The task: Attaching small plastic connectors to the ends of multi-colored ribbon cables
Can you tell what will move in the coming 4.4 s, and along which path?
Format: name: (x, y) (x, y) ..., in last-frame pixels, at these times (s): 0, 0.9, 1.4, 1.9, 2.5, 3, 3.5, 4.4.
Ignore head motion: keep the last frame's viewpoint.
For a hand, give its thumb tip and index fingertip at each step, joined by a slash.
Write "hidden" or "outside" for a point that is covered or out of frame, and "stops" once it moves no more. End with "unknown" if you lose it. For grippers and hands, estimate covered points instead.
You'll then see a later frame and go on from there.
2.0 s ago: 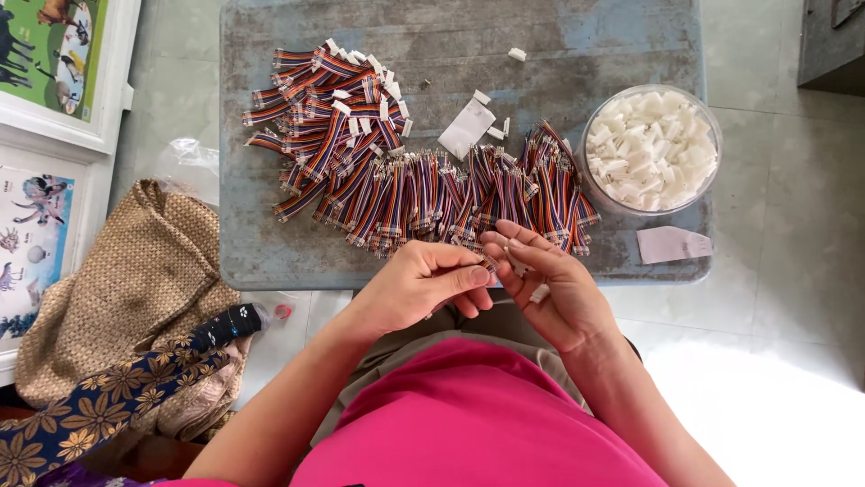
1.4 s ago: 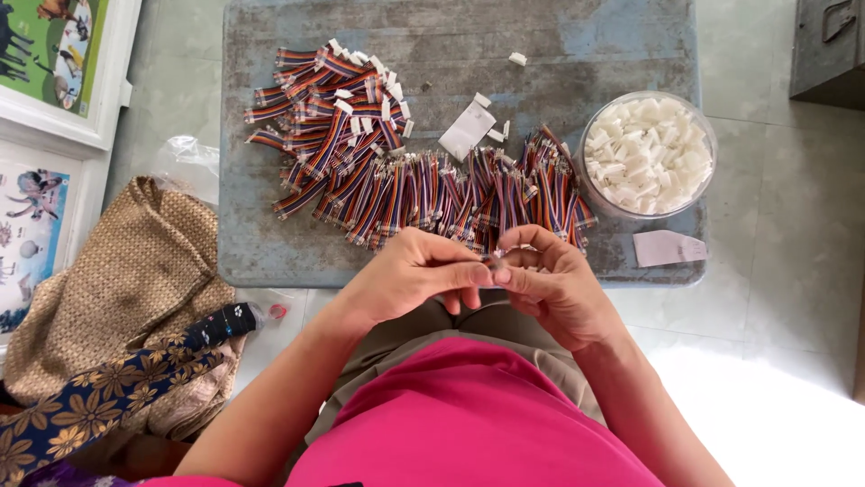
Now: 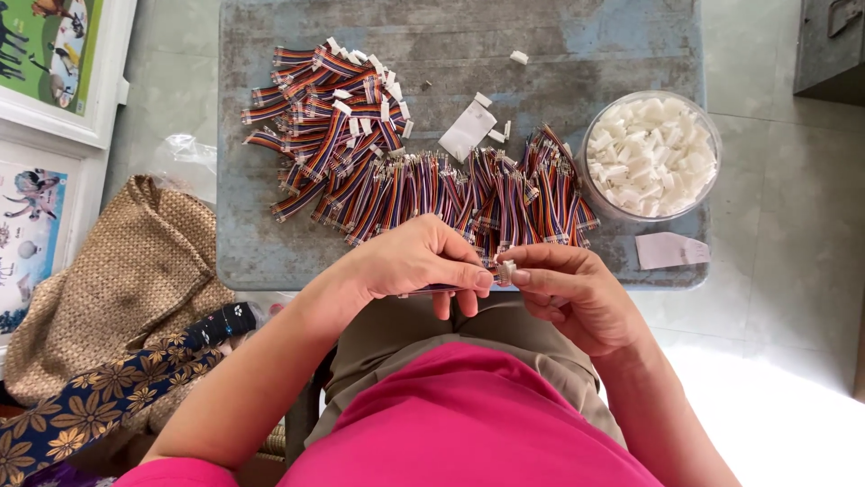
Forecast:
multi-colored ribbon cable: (453, 284) (452, 282) (455, 281) (457, 277) (466, 256) (468, 271) (470, 264) (470, 264)
left hand: (490, 287)/(488, 295) (482, 286)/(482, 296) (482, 281)/(484, 288) (481, 275)/(485, 284) (490, 270)/(494, 279) (483, 245)/(481, 264) (488, 260)/(483, 274) (472, 266)/(466, 277)
right hand: (517, 280)/(507, 258) (512, 283)/(506, 261) (512, 280)/(507, 259) (502, 276)/(506, 261) (498, 272)/(503, 258) (504, 276)/(502, 261) (501, 272)/(500, 258) (488, 270)/(492, 258)

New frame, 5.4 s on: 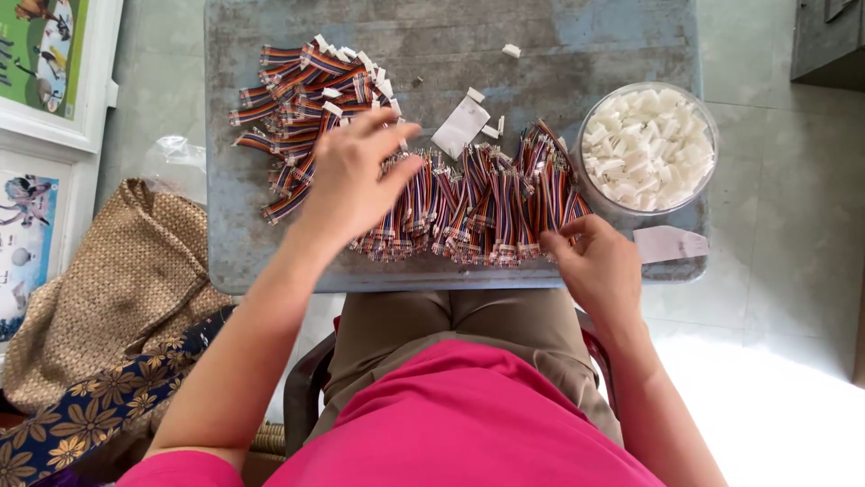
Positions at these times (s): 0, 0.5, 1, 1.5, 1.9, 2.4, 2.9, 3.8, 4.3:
multi-colored ribbon cable: (396, 193) (364, 158) stops
small white plastic connector: (429, 185) (399, 144) stops
multi-colored ribbon cable: hidden hidden (514, 212) (498, 233) (497, 294) (471, 281) (468, 273) (471, 281) (471, 282)
left hand: (421, 158)/(419, 131) (505, 234)/(511, 238) (547, 237)/(558, 232) (508, 212)/(522, 205) (521, 278)/(535, 279) (512, 260)/(518, 265) (501, 255)/(507, 266) (500, 288)/(503, 302) (499, 291)/(500, 306)
right hand: (543, 234)/(562, 235) (542, 245)/(558, 246) (529, 243)/(524, 253) (515, 268)/(512, 271) (525, 229)/(500, 236) (528, 230)/(506, 233) (541, 249)/(515, 215) (502, 279)/(490, 255) (512, 285)/(503, 268)

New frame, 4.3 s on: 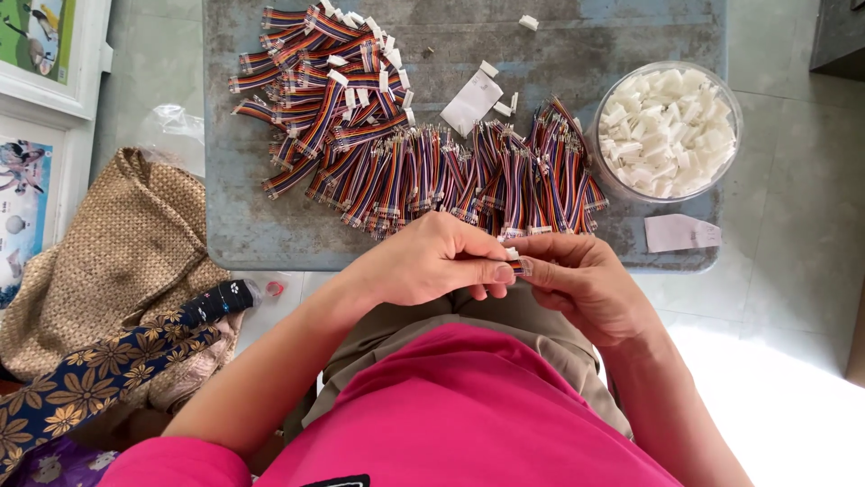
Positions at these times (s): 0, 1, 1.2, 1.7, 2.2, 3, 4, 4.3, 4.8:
multi-colored ribbon cable: (480, 262) (476, 268) (474, 266) (478, 249) (475, 250) (367, 111) (368, 120) stops
small white plastic connector: (512, 254) (519, 258) (518, 256) (513, 256) (503, 255) hidden (400, 101) stops
multi-colored ribbon cable: hidden hidden hidden hidden hidden hidden (516, 213) (514, 276) (500, 269)
left hand: (509, 273)/(509, 288) (495, 271)/(496, 284) (496, 268)/(495, 279) (498, 266)/(508, 272) (483, 252)/(483, 269) (370, 89)/(363, 75) (530, 185)/(545, 189) (552, 256)/(551, 270) (542, 241)/(550, 243)
right hand: (521, 268)/(512, 250) (527, 266)/(518, 245) (524, 266)/(519, 246) (513, 264)/(516, 247) (497, 259)/(503, 247) (545, 226)/(565, 218) (518, 268)/(514, 264) (549, 217)/(536, 215) (551, 216)/(537, 215)

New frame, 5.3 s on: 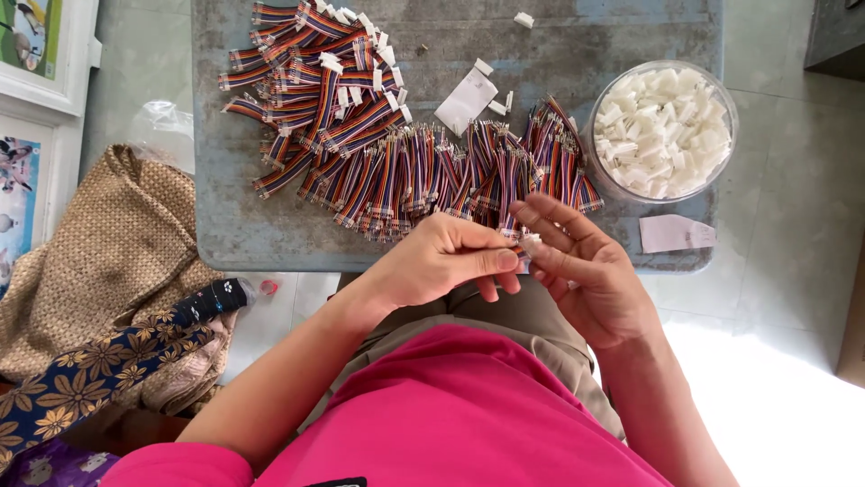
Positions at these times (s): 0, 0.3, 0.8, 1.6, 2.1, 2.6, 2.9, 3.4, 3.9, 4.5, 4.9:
multi-colored ribbon cable: (489, 253) (484, 261) (468, 271) (475, 255) (475, 248) (473, 245) (472, 243) (473, 236) (479, 226) stops
small white plastic connector: (530, 242) (518, 250) (520, 260) (517, 258) (507, 259) (505, 247) (502, 243) (498, 239) (508, 227) (501, 227) (495, 228)
left hand: (517, 262)/(528, 274) (512, 271)/(519, 284) (503, 276)/(501, 287) (495, 270)/(508, 273) (495, 267)/(507, 272) (486, 262)/(497, 275) (488, 253)/(489, 276) (478, 237)/(474, 252) (481, 230)/(476, 234) (481, 236)/(480, 239) (477, 237)/(475, 239)
right hand: (535, 254)/(532, 198) (525, 260)/(517, 243) (536, 270)/(523, 244) (528, 265)/(521, 245) (502, 266)/(507, 251) (502, 255)/(504, 243) (500, 249)/(502, 237) (494, 243)/(495, 232) (509, 232)/(506, 223) (500, 230)/(501, 222) (497, 232)/(496, 223)

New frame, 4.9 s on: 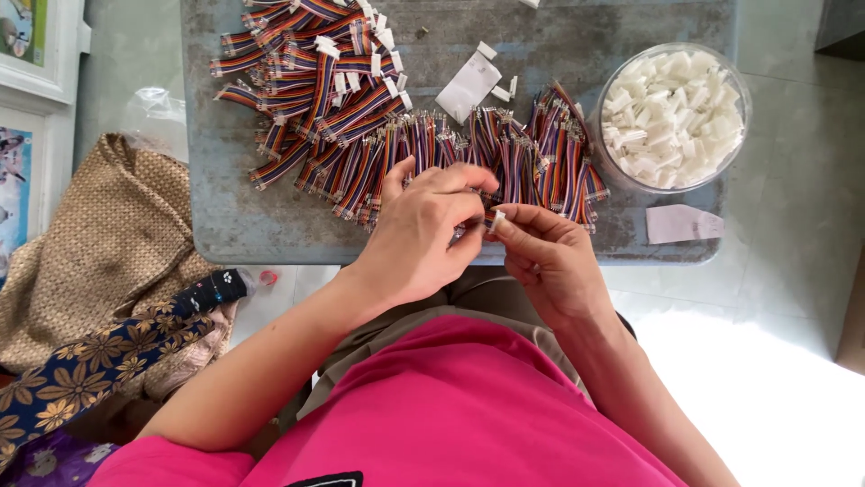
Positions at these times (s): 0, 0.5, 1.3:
multi-colored ribbon cable: (473, 221) (303, 77) (298, 78)
small white plastic connector: (496, 221) (328, 47) (323, 35)
left hand: (477, 230)/(476, 231) (326, 69)/(320, 68) (513, 210)/(509, 208)
right hand: (498, 224)/(497, 215) (555, 209)/(587, 207) (572, 207)/(580, 207)

